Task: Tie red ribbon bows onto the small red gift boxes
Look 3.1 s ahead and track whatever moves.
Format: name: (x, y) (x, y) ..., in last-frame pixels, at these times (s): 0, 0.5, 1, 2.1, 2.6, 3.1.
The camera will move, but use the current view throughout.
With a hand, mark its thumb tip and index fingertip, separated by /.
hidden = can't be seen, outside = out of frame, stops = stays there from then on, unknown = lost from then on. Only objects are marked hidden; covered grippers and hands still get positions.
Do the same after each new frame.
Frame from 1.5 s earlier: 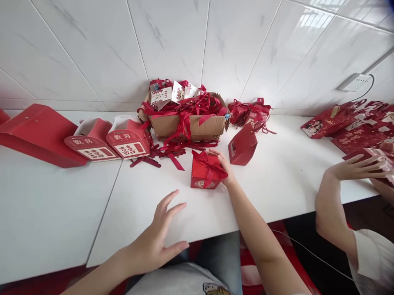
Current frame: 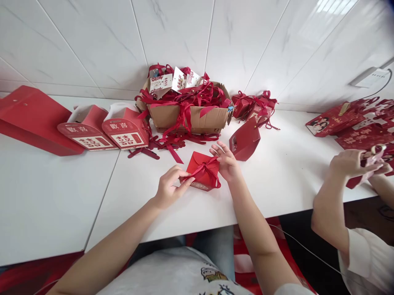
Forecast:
red hexagonal gift box with gold emblem: (203, 172) (206, 173) (210, 173) (308, 144) stops
left hand: (192, 178)/(189, 179) (198, 207)/(192, 208) (197, 198)/(195, 176) unknown
right hand: (219, 157)/(217, 144) (255, 179)/(256, 172) (210, 191)/(233, 157) (271, 185)/(288, 180) (271, 184)/(286, 180) (270, 185)/(285, 180)

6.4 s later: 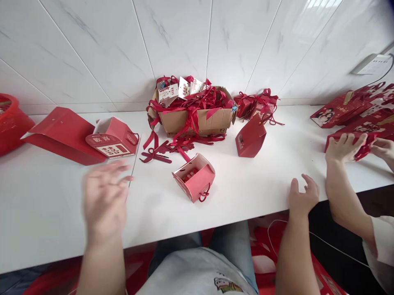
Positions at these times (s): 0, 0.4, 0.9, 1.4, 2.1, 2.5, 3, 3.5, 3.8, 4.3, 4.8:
red gift box with cord handles: (195, 178) (199, 178) (202, 170) (200, 164) (200, 162) (202, 166) (201, 170) (201, 170) (200, 170) (200, 170) (202, 168)
long red satin ribbon: hidden hidden hidden hidden hidden hidden hidden hidden (195, 133) (228, 100) (221, 124)
left hand: (126, 183)/(114, 167) (196, 188)/(188, 173) (190, 167)/(194, 163) (193, 163)/(196, 149) (199, 168)/(199, 152) (199, 171)/(201, 160) (198, 181)/(201, 167) (200, 180)/(204, 166) stops
right hand: (292, 178)/(300, 173) (231, 180)/(233, 167) (208, 172)/(214, 147) (203, 162)/(202, 141) (204, 164)/(204, 146) (208, 164)/(202, 155) (206, 169)/(206, 165) (213, 143)/(213, 146) (192, 133)/(195, 130) (247, 89)/(241, 98) unknown

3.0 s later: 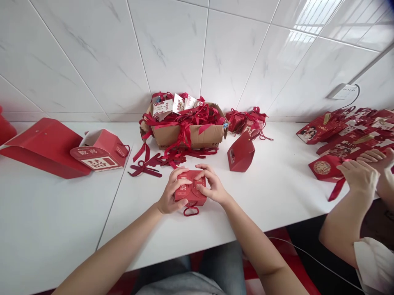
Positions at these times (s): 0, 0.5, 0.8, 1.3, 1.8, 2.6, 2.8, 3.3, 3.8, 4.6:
long red satin ribbon: hidden hidden (188, 149) (218, 122) (212, 143) (205, 168) (205, 170) (210, 181) (211, 177) (216, 192)
left hand: (188, 200)/(192, 184) (190, 198)/(195, 183) (190, 198)/(195, 182) (190, 198)/(195, 182) (191, 196)/(196, 181) (192, 198)/(196, 180) (193, 200)/(194, 176) (194, 200)/(189, 172) (190, 202)/(188, 173) (186, 202)/(186, 175)
right hand: (197, 186)/(197, 182) (205, 159)/(205, 161) (185, 148)/(188, 146) (234, 114)/(230, 121) unknown

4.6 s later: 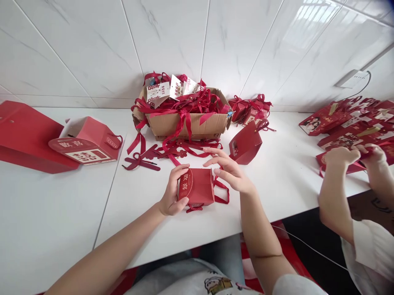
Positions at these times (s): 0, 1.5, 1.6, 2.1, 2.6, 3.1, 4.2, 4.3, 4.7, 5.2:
red gift box with cord handles: (196, 187) (193, 194) (193, 195) (194, 195) (193, 196) (196, 192) (190, 170) (190, 170) (190, 170) (191, 173)
long red satin ribbon: (222, 190) (187, 181) (187, 181) (185, 180) (174, 164) (176, 168) (169, 135) stops
left hand: (188, 200)/(187, 170) (175, 198)/(172, 183) (175, 199)/(173, 183) (177, 199)/(174, 183) (170, 178)/(179, 185) (171, 154)/(174, 163) (57, 97)/(79, 102) (64, 98)/(86, 104) (73, 97)/(90, 108) (65, 94)/(87, 108)
right hand: (213, 171)/(206, 169) (177, 176)/(185, 174) (177, 176)/(186, 173) (177, 177)/(186, 173) (175, 179)/(185, 171) (196, 172)/(193, 167) (194, 183)/(203, 168) (195, 182)/(202, 170) (202, 183)/(188, 161) (191, 159)/(193, 161)

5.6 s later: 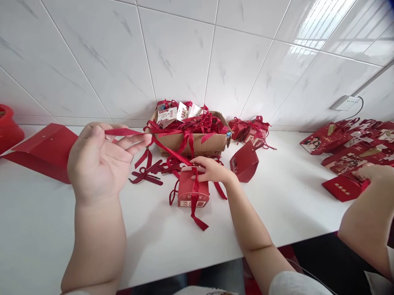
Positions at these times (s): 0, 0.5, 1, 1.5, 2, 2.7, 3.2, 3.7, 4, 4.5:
red gift box with cord handles: (193, 188) (193, 190) (188, 190) (193, 193) (197, 189) (188, 196) (184, 201) (189, 191) (192, 189) (191, 188)
long red satin ribbon: (174, 154) (174, 155) (172, 156) (189, 199) (196, 180) (187, 179) (179, 184) (190, 175) (192, 169) (191, 158)
left hand: (102, 126)/(113, 135) (99, 125)/(108, 133) (116, 134)/(123, 138) (167, 198)/(156, 203) (176, 194)/(167, 194) (173, 179)/(164, 190) (175, 180)/(164, 189) (192, 174)/(183, 183) (193, 171)/(189, 179) (191, 164)/(186, 176)
right hand: (194, 178)/(189, 166) (193, 180)/(186, 170) (193, 170)/(189, 161) (192, 174)/(200, 172) (204, 163)/(209, 164) (192, 189)/(193, 178) (178, 195)/(181, 190) (186, 165)/(190, 172) (197, 162)/(200, 170) (196, 154)/(193, 167)

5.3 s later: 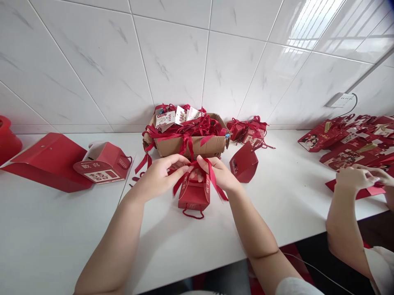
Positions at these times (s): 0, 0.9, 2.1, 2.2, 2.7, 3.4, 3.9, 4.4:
long red satin ribbon: (196, 166) (200, 175) (198, 184) (198, 183) (199, 184) (197, 176) (201, 182) (201, 180)
left hand: (190, 165)/(189, 167) (194, 164)/(199, 163) (160, 188)/(158, 189) (160, 189)/(158, 189) (192, 190)/(186, 186) (194, 193)/(187, 188) (186, 194)/(176, 196) (180, 191)/(172, 190)
right hand: (196, 157)/(192, 176) (205, 170)/(198, 176) (230, 185)/(235, 183) (230, 185)/(234, 184) (206, 186)/(206, 180) (205, 189)/(208, 184) (224, 171)/(231, 174) (232, 169)/(237, 167)

